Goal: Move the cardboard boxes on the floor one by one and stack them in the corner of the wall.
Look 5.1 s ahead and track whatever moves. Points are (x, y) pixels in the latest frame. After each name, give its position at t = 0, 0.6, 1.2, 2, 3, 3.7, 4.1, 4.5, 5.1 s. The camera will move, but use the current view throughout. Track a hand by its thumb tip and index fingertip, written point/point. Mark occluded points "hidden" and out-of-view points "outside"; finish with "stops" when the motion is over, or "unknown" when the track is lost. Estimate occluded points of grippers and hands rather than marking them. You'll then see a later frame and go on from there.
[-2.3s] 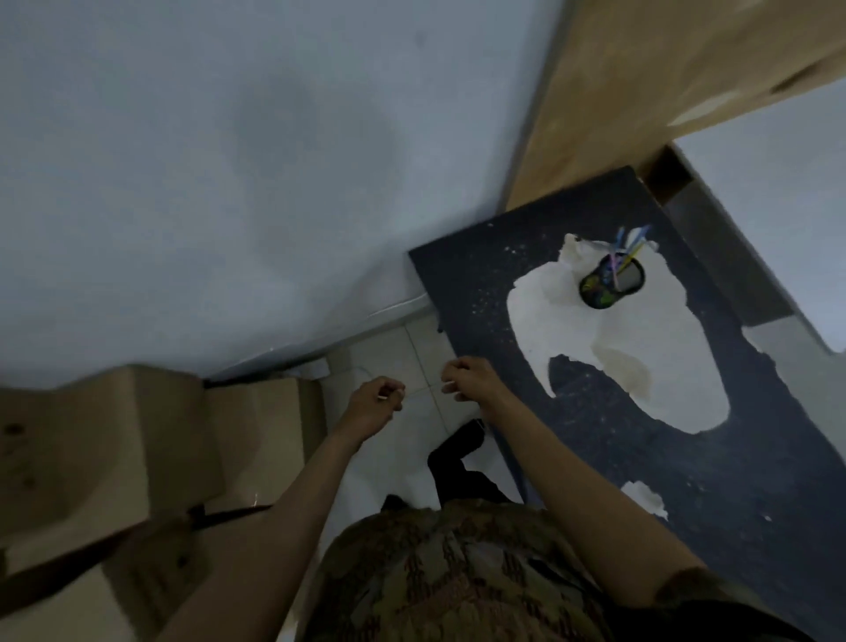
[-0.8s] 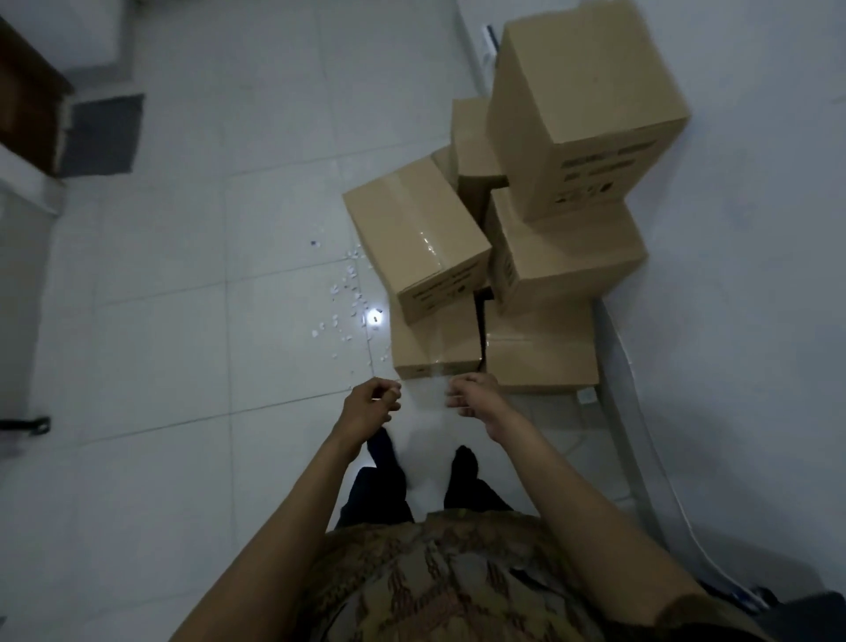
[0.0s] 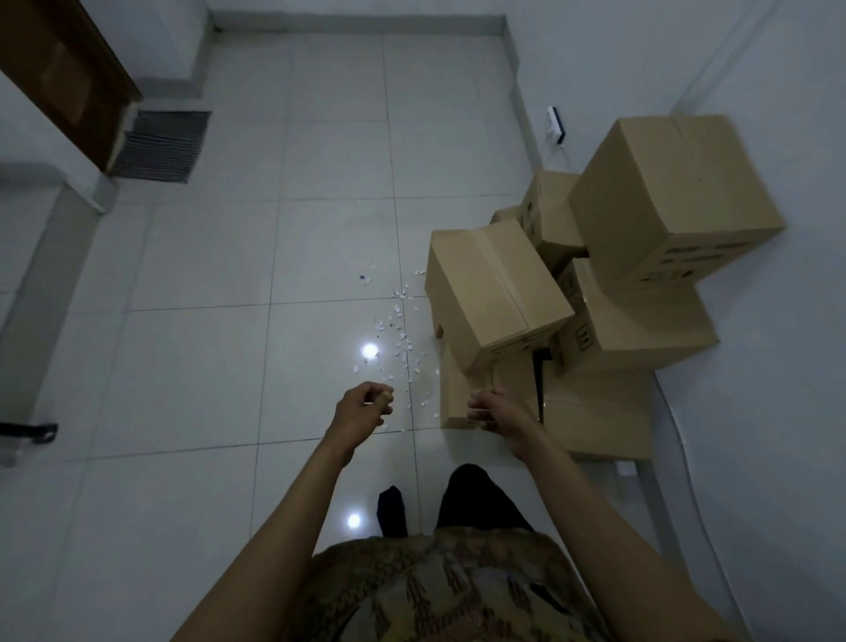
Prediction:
taped brown cardboard box: (494, 291) (494, 291) (494, 291) (494, 291) (486, 307) (476, 243) (446, 170) (399, 113) (401, 71)
left hand: (385, 394)/(391, 393) (374, 307)/(380, 310) (378, 210)/(381, 215) (434, 174)/(435, 180) (475, 231)/(478, 231) (466, 153)/(460, 151) (406, 82)/(401, 83) (346, 33)/(339, 38) outside
right hand: (476, 396)/(474, 398) (459, 330)/(455, 332) (457, 252)/(452, 251) (464, 234)/(462, 230) (511, 292)/(520, 330) (510, 207)/(506, 262) (461, 127)/(474, 146) (414, 65)/(425, 70) (424, 9)/(437, 33)

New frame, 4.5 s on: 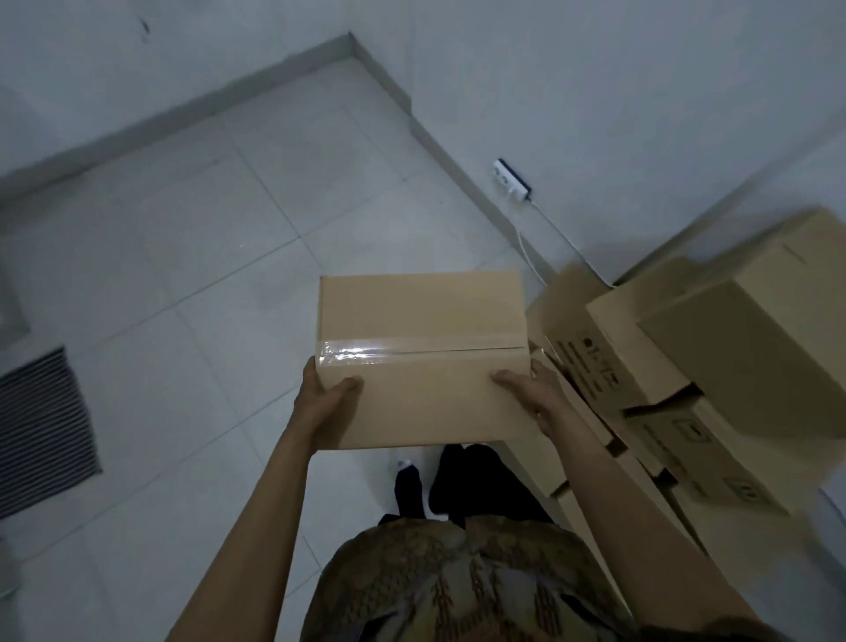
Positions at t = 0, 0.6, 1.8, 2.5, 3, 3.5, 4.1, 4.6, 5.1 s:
taped brown cardboard box: (423, 357) (367, 258) (301, 81) (296, 1) outside outside outside (312, 1) (326, 28)
left hand: (359, 376)/(325, 355) (306, 263)/(277, 256) (238, 58)/(220, 65) outside outside outside outside outside (286, 26)/(283, 40)
right hand: (492, 377)/(502, 365) (421, 242)/(438, 248) (338, 49)/(362, 62) outside outside outside outside outside (337, 13)/(357, 14)

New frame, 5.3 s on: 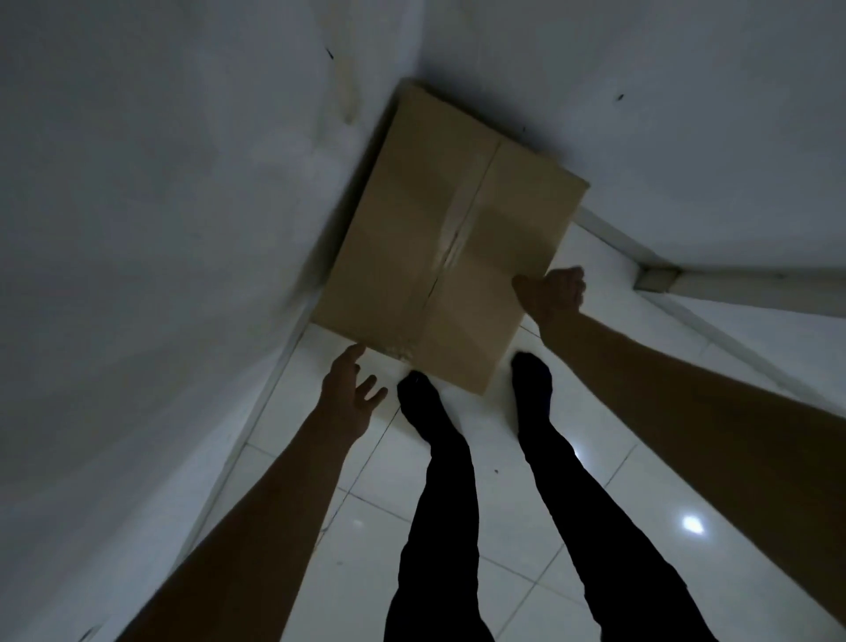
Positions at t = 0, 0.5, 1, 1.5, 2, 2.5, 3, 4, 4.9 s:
taped brown cardboard box: (449, 238) (442, 208) (427, 206) stops
left hand: (369, 346)/(362, 351) (343, 264)/(345, 267) (414, 385)/(419, 384) outside unknown
right hand: (519, 281)/(565, 277) (500, 250)/(504, 253) (574, 336)/(569, 345) outside unknown

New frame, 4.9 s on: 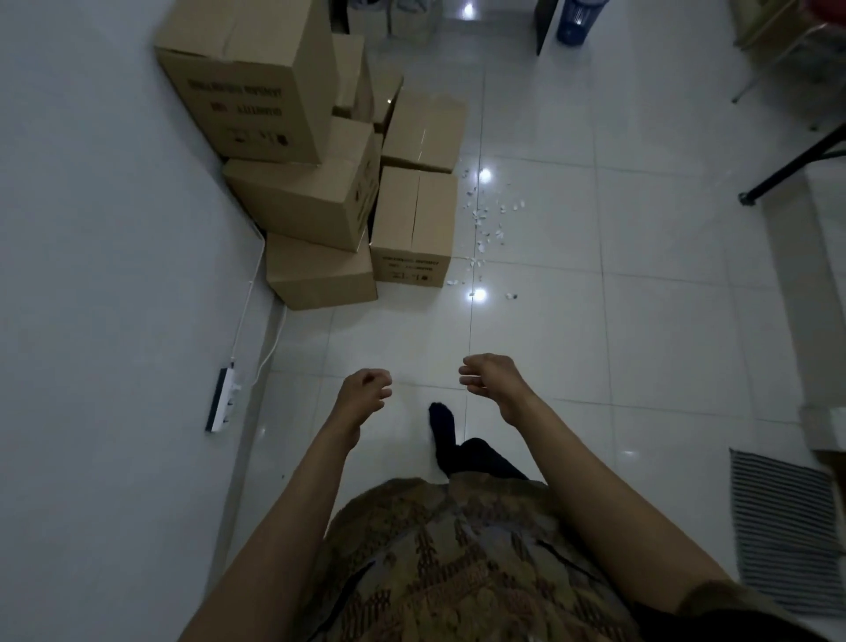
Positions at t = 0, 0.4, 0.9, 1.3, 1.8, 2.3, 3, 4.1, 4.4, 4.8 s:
brown cardboard box with split tape seam: (251, 73) (251, 73) (251, 73) (251, 73) (251, 73) (260, 82) (259, 89) (307, 148) (311, 198) (310, 295)
left hand: (388, 379)/(391, 378) (383, 298)/(387, 298) (325, 191)/(328, 194) (300, 141)/(303, 143) (282, 67)/(272, 85) (263, 22)/(253, 58) (269, 32)/(246, 47) (354, 111)/(305, 147) (395, 170)/(346, 216) (426, 260)/(392, 322)
right hand: (467, 362)/(464, 366) (450, 272)/(447, 279) (389, 178)/(386, 180) (356, 118)/(353, 120) (326, 15)/(336, 27) outside outside (356, 27)/(367, 28) (371, 77)/(375, 72) (354, 170)/(349, 148)

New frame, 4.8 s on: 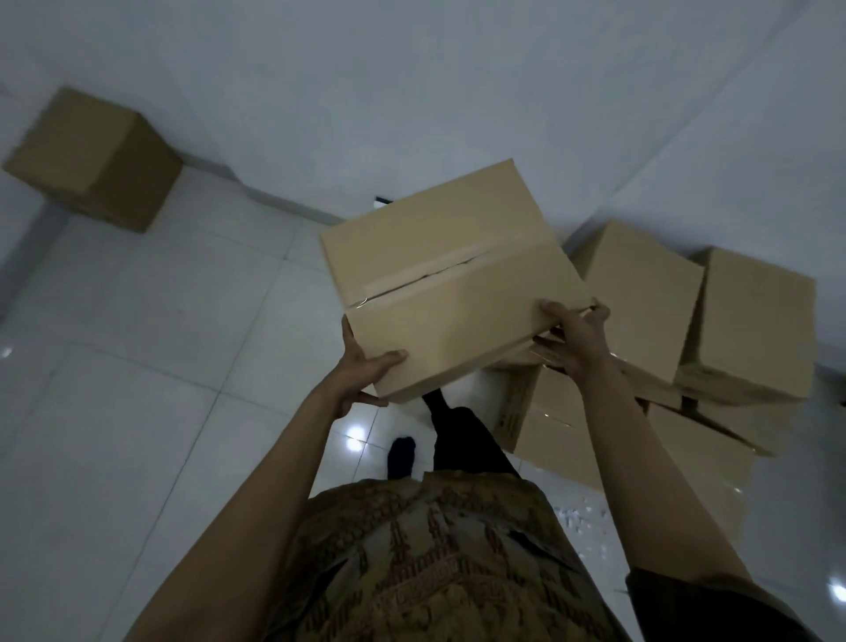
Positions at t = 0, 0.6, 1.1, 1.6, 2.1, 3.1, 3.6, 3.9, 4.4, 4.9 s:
brown cardboard box with split tape seam: (453, 278) (338, 243) (251, 242) (174, 245) (128, 231) outside outside outside outside outside
left hand: (409, 354)/(357, 313) (328, 306)/(268, 299) (259, 295)/(201, 308) (144, 300)/(94, 322) (79, 272)/(34, 295) outside outside outside outside outside
right hand: (538, 302)/(571, 304) (415, 215)/(443, 198) (318, 187)/(340, 167) (220, 184)/(241, 158) (155, 158)/(194, 148) outside/(45, 82) outside outside outside outside

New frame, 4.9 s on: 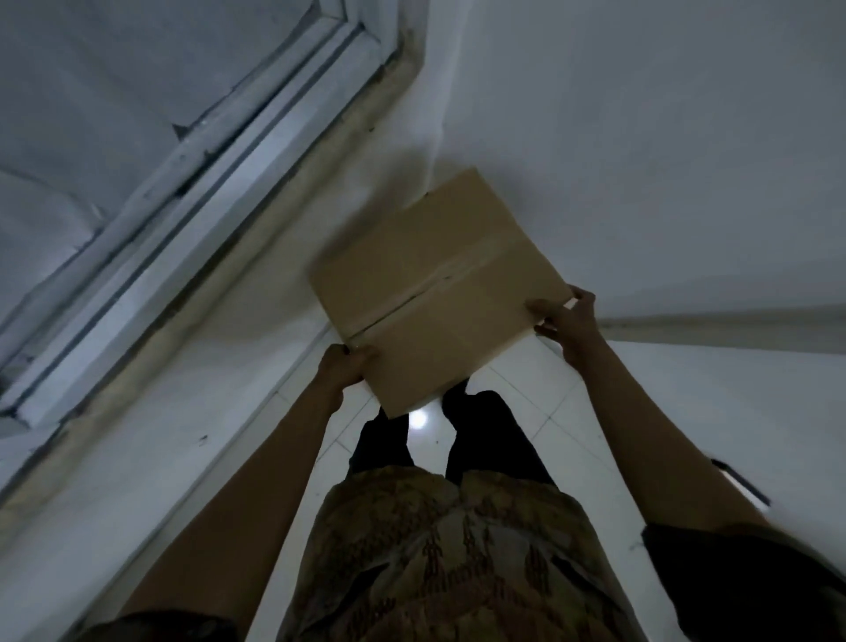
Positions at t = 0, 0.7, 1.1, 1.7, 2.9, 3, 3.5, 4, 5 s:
brown cardboard box with split tape seam: (439, 290) (444, 286) (440, 259) (437, 250) (429, 249) (429, 249) (429, 249) (429, 249) hidden
left hand: (383, 346)/(364, 347) (386, 301)/(379, 311) (387, 271)/(384, 278) (392, 259)/(389, 265) (443, 348)/(445, 353) (456, 366)/(456, 371) (535, 498)/(536, 504) outside outside
right hand: (527, 302)/(557, 294) (502, 293)/(504, 300) (487, 256)/(490, 264) (481, 258)/(489, 264) (520, 413)/(515, 413) (522, 440)/(518, 439) (570, 596)/(565, 591) outside outside

